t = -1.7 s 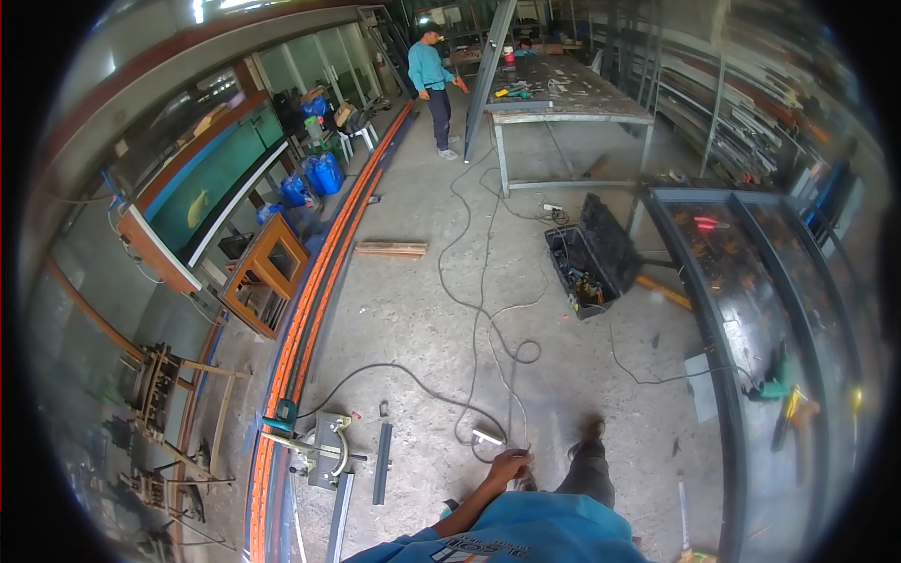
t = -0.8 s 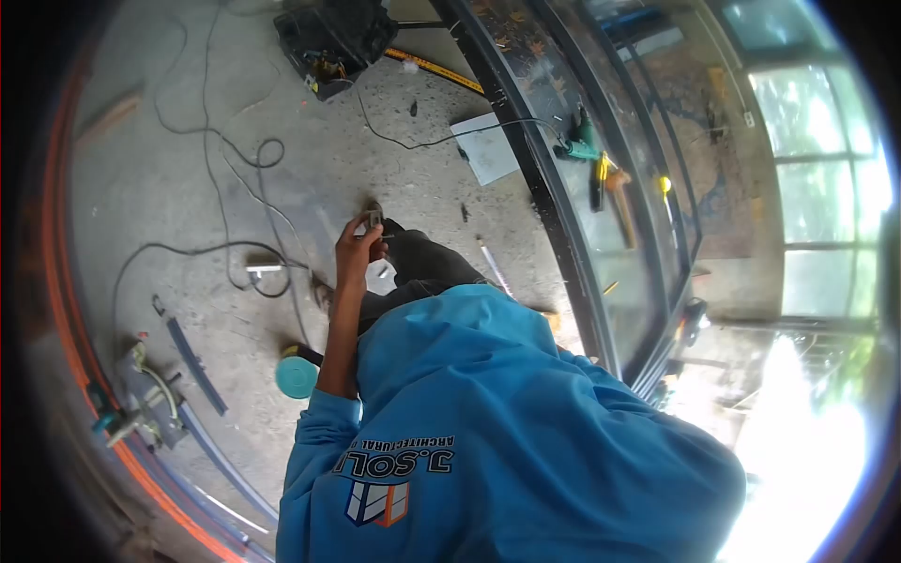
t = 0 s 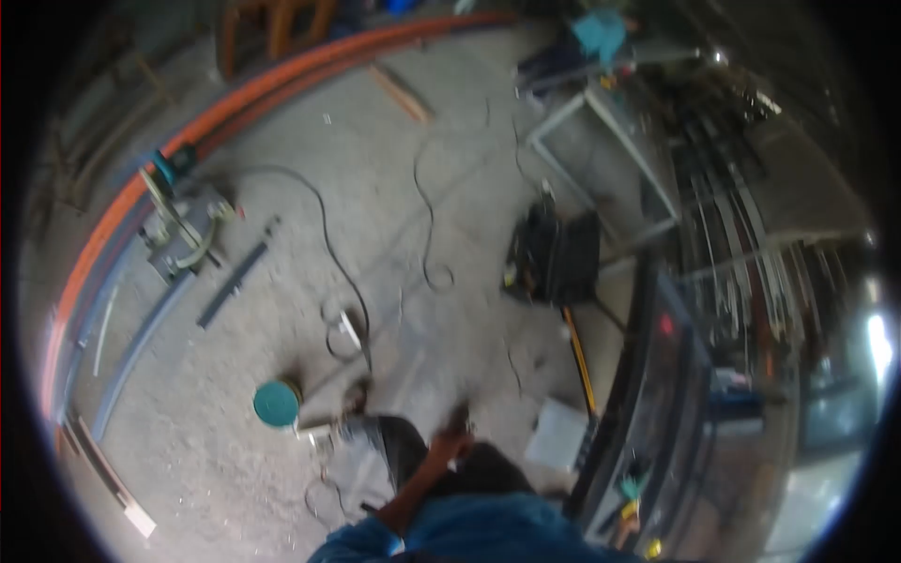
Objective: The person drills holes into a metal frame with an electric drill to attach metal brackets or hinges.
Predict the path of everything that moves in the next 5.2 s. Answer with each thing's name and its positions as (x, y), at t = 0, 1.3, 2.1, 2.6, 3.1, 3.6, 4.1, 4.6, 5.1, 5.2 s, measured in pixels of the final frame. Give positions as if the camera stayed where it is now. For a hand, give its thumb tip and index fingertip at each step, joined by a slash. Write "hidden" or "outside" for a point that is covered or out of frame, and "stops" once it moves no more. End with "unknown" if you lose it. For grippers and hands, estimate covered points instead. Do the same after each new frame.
small grey metal bracket: (462, 442) (480, 364) (531, 381) (629, 495) outside outside outside (612, 541) (394, 412) hidden
small grey metal bracket: hidden hidden hidden (663, 545) (663, 545) (663, 545) (645, 556) outside (545, 484) (551, 455)
left hand: (469, 435)/(468, 439) (481, 369)/(473, 367) (530, 388)/(521, 381) (629, 490)/(632, 477) outside outside outside/(594, 560) (617, 546)/(620, 539) (400, 430)/(392, 421) (416, 433)/(401, 425)
right hand: (558, 536)/(560, 535) (556, 422)/(555, 416) (568, 452)/(564, 447) (601, 538)/(595, 532) outside (654, 537)/(661, 541) (647, 531)/(650, 533) outside (557, 475)/(548, 464) (544, 451)/(535, 442)

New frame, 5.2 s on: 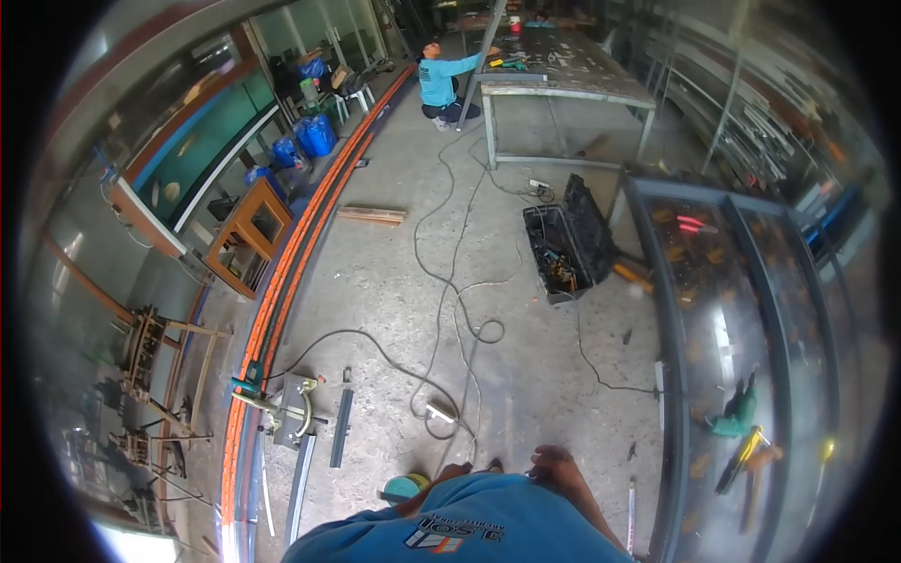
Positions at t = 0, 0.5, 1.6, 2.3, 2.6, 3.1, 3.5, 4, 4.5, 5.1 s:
small grey metal bracket: (551, 459) (527, 357) (675, 300) (677, 337) (693, 304) (737, 335) (738, 331) (739, 333) (739, 342) (770, 324)
left hand: (471, 474)/(462, 472) (486, 402)/(482, 398) (694, 260)/(707, 250) (665, 339)/(683, 340) (686, 308)/(702, 300) (730, 338)/(739, 336) (725, 344)/(739, 338) (725, 347)/(739, 337) (735, 344)/(750, 337) (765, 326)/(774, 324)
right hand: (536, 458)/(539, 450) (519, 354)/(520, 349) (672, 287)/(682, 311) (634, 392)/(641, 403) (550, 403)/(554, 409) (535, 354)/(529, 357) (538, 337)/(535, 339) (521, 335)/(517, 336) (577, 353)/(572, 358) (611, 329)/(609, 333)

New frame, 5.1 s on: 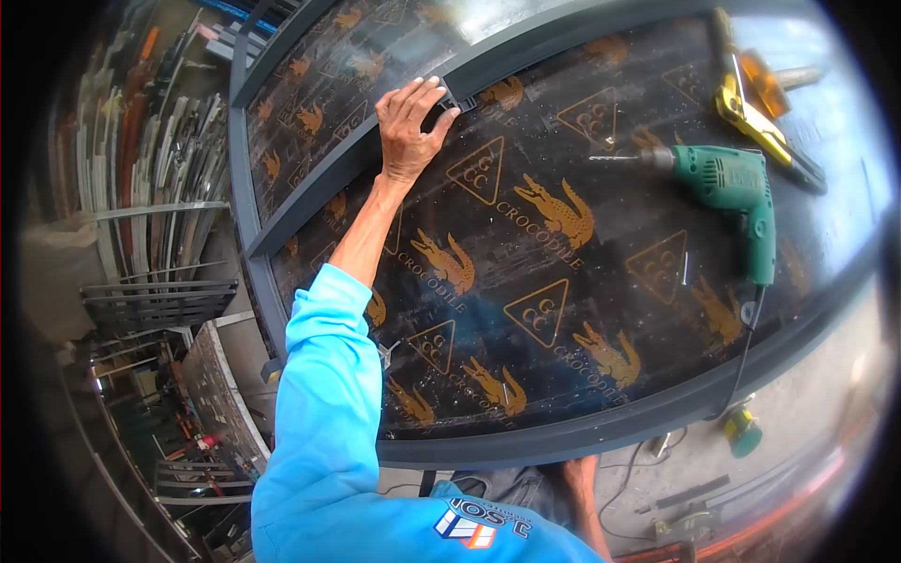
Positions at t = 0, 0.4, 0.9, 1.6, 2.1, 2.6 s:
left hand: (457, 114)/(444, 91) (463, 110)/(439, 82) (459, 110)/(435, 79) (443, 103)/(436, 76) (447, 107)/(431, 77) (480, 89)/(482, 76)
right hand: (567, 447)/(570, 440) (576, 459)/(578, 452) (712, 281)/(717, 248) (450, 108)/(456, 84) (458, 107)/(461, 88) (490, 101)/(499, 79)

